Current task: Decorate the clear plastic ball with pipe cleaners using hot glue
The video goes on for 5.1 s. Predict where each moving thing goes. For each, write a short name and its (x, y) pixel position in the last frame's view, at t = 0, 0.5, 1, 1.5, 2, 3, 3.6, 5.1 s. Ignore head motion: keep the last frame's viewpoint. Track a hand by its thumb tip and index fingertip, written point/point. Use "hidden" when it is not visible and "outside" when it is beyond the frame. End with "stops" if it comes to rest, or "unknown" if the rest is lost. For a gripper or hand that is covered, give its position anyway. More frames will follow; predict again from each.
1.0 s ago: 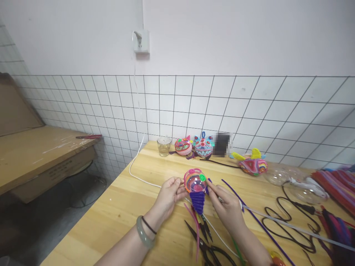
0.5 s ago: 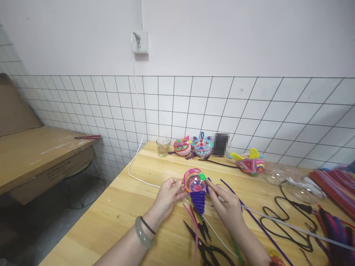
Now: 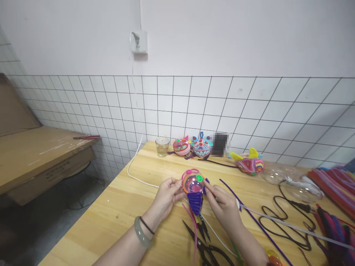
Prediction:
clear plastic ball decorated with pipe cleaners: (193, 184) (193, 184) (193, 183) (191, 183) (187, 188) (186, 191) stops
left hand: (184, 181)/(180, 185) (181, 177)/(180, 183) (184, 180)/(180, 183) (180, 176)/(177, 182) (186, 181)/(180, 173) (187, 190)/(182, 178) (186, 186)/(184, 176) (190, 188)/(186, 178)
right hand: (207, 191)/(200, 183) (207, 191)/(200, 183) (207, 191)/(199, 182) (205, 192)/(198, 184) (201, 198)/(192, 189) (198, 201)/(190, 192) (198, 201)/(190, 192) (198, 202)/(191, 195)

